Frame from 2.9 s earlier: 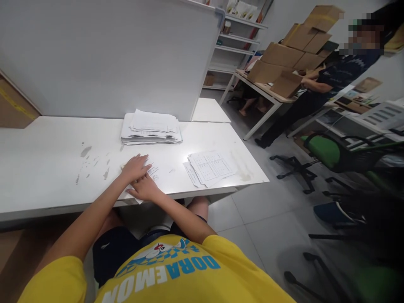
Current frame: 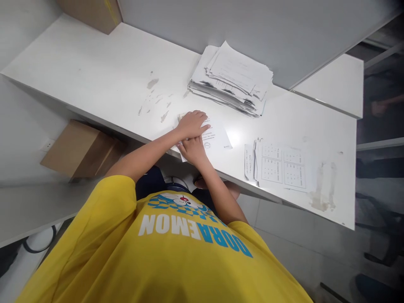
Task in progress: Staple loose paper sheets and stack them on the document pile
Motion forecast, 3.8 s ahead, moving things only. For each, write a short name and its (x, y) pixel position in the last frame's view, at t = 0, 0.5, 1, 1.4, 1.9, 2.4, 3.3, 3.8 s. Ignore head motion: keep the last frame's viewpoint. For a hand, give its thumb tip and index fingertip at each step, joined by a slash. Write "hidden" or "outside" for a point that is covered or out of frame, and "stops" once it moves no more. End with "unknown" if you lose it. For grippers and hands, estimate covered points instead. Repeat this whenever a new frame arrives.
white sheet with lines of text: (208, 139) (208, 139) (204, 137) (208, 151) (353, 15) (240, 64) stops
white sheet with printed tables: (284, 165) (284, 165) (284, 165) (284, 165) (284, 165) (284, 165) (235, 155) (204, 146)
left hand: (209, 125)/(208, 118) (208, 128)/(210, 116) (201, 108)/(205, 106) (189, 125)/(193, 127) (188, 123)/(190, 128) (187, 122)/(189, 128) (187, 124)/(189, 127) (189, 125)/(192, 126)
right hand: (177, 143)/(179, 135) (176, 142)/(178, 133) (175, 143)/(178, 129) (200, 169)/(196, 152) (253, 63)/(273, 28) (220, 101)/(235, 85) (226, 169)/(232, 155) (193, 166)/(193, 151)

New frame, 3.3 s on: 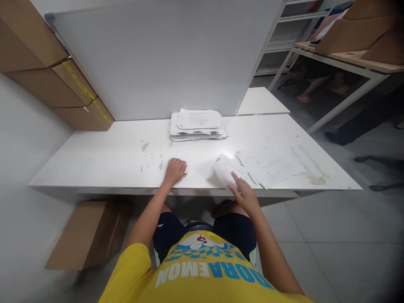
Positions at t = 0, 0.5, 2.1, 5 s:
white sheet with printed tables: (230, 172) (205, 175) (304, 109) (203, 119)
left hand: (185, 165)/(187, 166) (186, 164)/(189, 165) (185, 168)/(189, 169) (191, 170)/(192, 161)
right hand: (231, 186)/(230, 173) (205, 197)/(199, 183) (251, 144)/(267, 118) unknown

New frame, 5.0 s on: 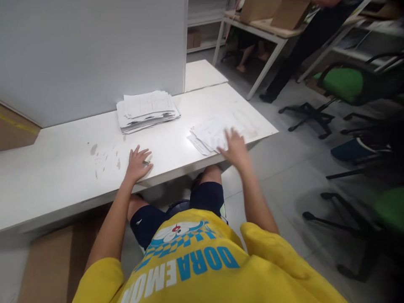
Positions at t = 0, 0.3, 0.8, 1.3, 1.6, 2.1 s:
mostly blank white sheet: hidden (216, 133) (172, 158) (172, 170) (168, 169) (166, 166)
left hand: (152, 162)/(151, 153) (149, 161)/(149, 162) (148, 161)/(146, 150) (152, 161)/(146, 152) (144, 156)/(148, 154) (147, 158)/(148, 155)

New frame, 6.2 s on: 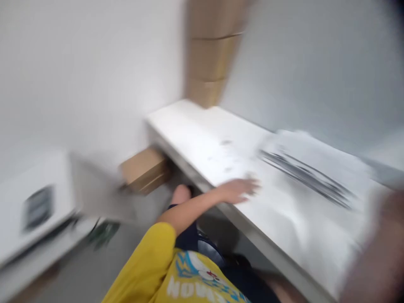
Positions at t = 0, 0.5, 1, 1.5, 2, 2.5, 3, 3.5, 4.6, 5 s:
mostly blank white sheet: hidden (327, 144) (346, 139) stops
white sheet with printed paragraphs: hidden outside outside outside (335, 233) (318, 228) (310, 222) (284, 207) (290, 199) (289, 196)
small cream stapler: hidden (255, 172) (263, 172) (262, 177) (266, 181) (258, 182) (259, 178) (260, 178) stops

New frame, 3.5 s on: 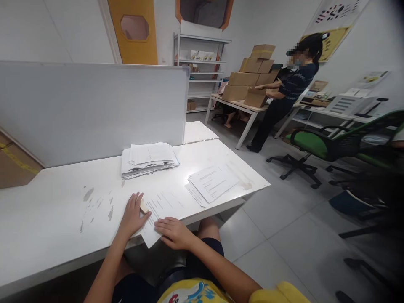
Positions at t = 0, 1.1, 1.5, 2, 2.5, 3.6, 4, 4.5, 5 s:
white sheet with printed paragraphs: (163, 215) (161, 206) (159, 206) (161, 205) (160, 206) (161, 208) (161, 208) (162, 206) (182, 180)
left hand: (148, 210)/(143, 195) (146, 207)/(147, 195) (145, 207)/(147, 195) (146, 207)/(147, 196) (147, 207)/(147, 197) (148, 209)/(149, 199) (149, 211)/(152, 201) (148, 209)/(149, 198) (145, 209)/(143, 198)
right hand: (161, 239)/(154, 229) (154, 235)/(150, 212) (152, 233)/(149, 210) (153, 235)/(149, 211) (153, 236)/(149, 213) (155, 235)/(150, 213) (158, 233)/(150, 214) (156, 232)/(149, 214) (187, 195)/(178, 183)

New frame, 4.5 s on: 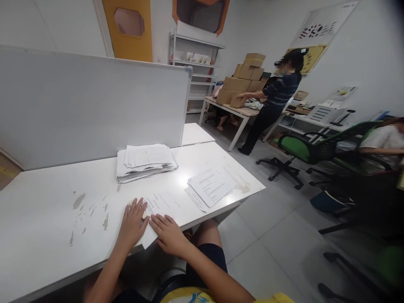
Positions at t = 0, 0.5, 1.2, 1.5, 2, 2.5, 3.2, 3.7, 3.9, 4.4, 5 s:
white sheet with printed paragraphs: (162, 212) (185, 185) (148, 155) stops
white sheet with sparse text: (211, 185) (211, 185) (211, 185) (211, 185) (211, 185) (211, 183) (164, 216) (155, 224) (158, 225) (166, 230) (165, 228)
small cream stapler: (144, 215) (140, 213) (139, 215) (139, 213) (139, 212) (139, 214) (138, 214) (135, 212) (137, 213) (137, 214) (141, 213)
left hand: (146, 216)/(147, 204) (143, 216)/(140, 204) (140, 216)/(141, 206) (141, 214)/(141, 205) (141, 214)/(141, 205) (141, 214)/(141, 204) (140, 217)/(140, 204) (137, 215)/(138, 203) (138, 214)/(138, 202) (139, 215)/(138, 200) (143, 215)/(139, 201)
right hand: (156, 241)/(148, 221) (190, 201)/(181, 188) (149, 163)/(148, 157) (148, 168)/(148, 159) (149, 163)/(148, 156) (202, 200)/(208, 187) (171, 241)/(163, 220) (161, 249)/(153, 234) (160, 249)/(154, 239) (166, 251)/(159, 234) (165, 251)/(154, 229)

